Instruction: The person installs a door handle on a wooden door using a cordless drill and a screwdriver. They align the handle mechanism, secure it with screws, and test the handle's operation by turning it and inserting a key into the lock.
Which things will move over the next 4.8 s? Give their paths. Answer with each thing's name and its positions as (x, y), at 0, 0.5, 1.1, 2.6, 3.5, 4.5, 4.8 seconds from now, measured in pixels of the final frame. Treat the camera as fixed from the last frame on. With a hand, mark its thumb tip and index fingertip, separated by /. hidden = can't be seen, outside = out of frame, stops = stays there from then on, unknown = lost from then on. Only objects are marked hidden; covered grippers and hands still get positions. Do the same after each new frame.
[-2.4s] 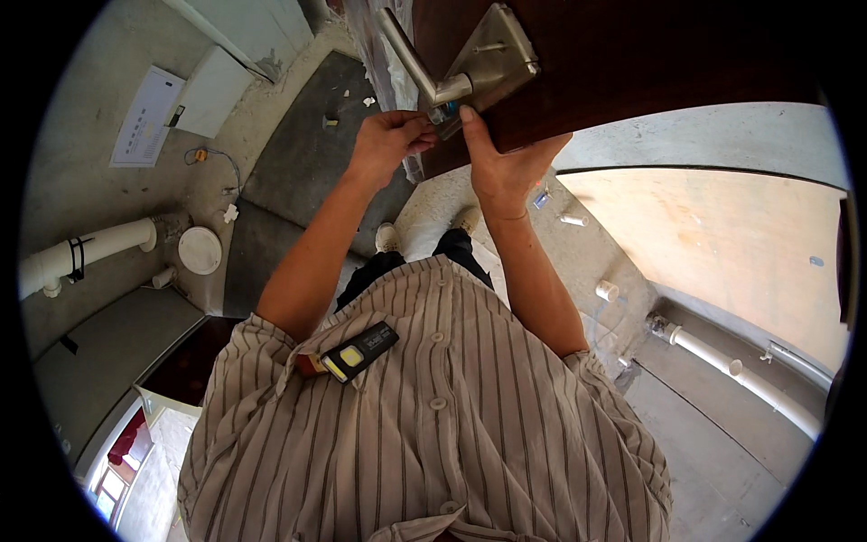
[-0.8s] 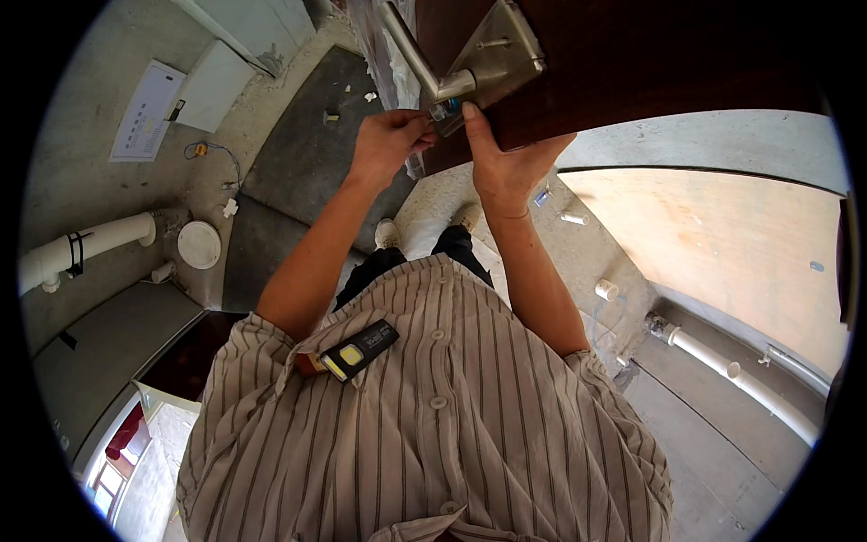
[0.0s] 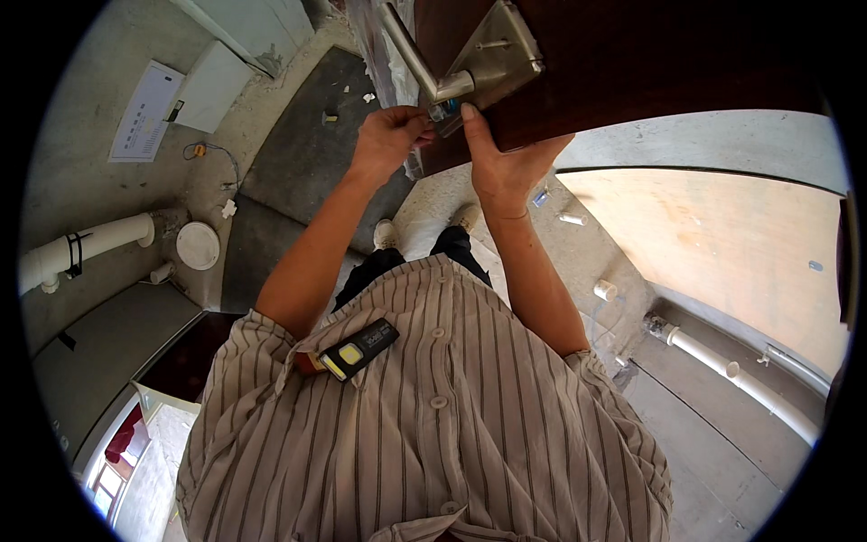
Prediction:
dark red wooden door: (619, 61) (620, 59) (619, 59) (618, 61) (619, 62) (605, 31) (568, 12)
left hand: (422, 119)/(426, 117) (422, 120)/(430, 120) (419, 119)/(425, 120) (420, 120)/(424, 118) (427, 125)/(434, 134) (413, 122)/(422, 119) (421, 119)/(428, 114)

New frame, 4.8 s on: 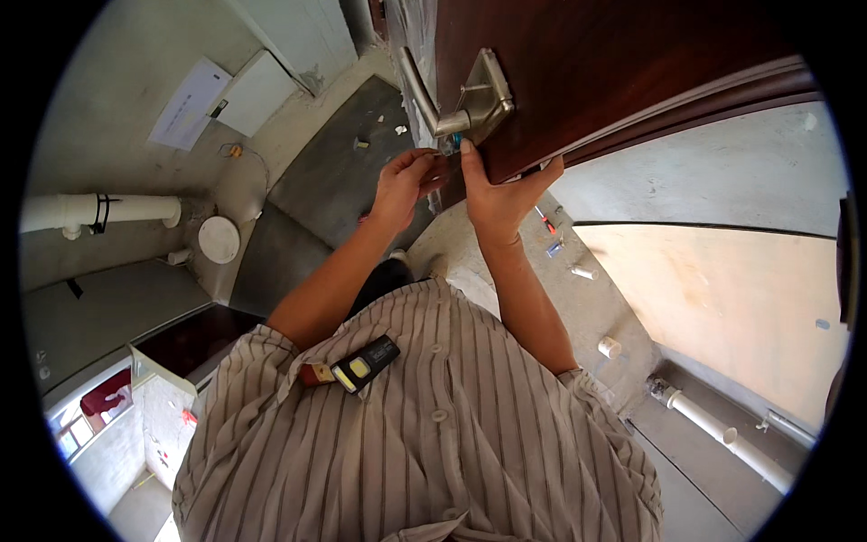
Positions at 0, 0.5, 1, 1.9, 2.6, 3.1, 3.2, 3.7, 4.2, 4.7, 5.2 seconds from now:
left hand: (428, 157)/(436, 153) (444, 154)/(451, 158) (447, 150)/(452, 157) (449, 159)/(452, 163) (444, 149)/(450, 160) stops
right hand: (464, 149)/(546, 140) (482, 147)/(563, 137) (487, 150)/(572, 142) (479, 150)/(562, 142) stops

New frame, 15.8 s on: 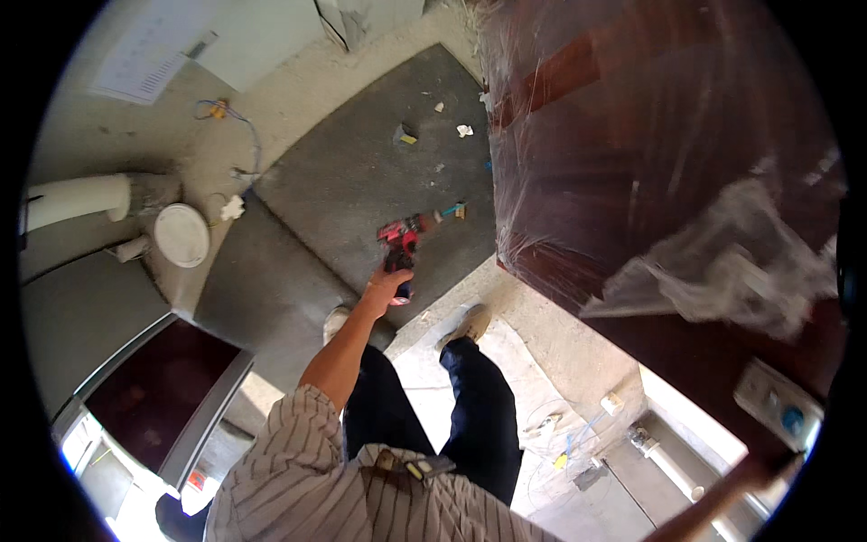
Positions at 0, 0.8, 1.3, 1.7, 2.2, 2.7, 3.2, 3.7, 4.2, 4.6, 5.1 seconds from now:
silver lever door handle with plate: (783, 409) (796, 371) hidden hidden hidden hidden hidden hidden hidden hidden hidden

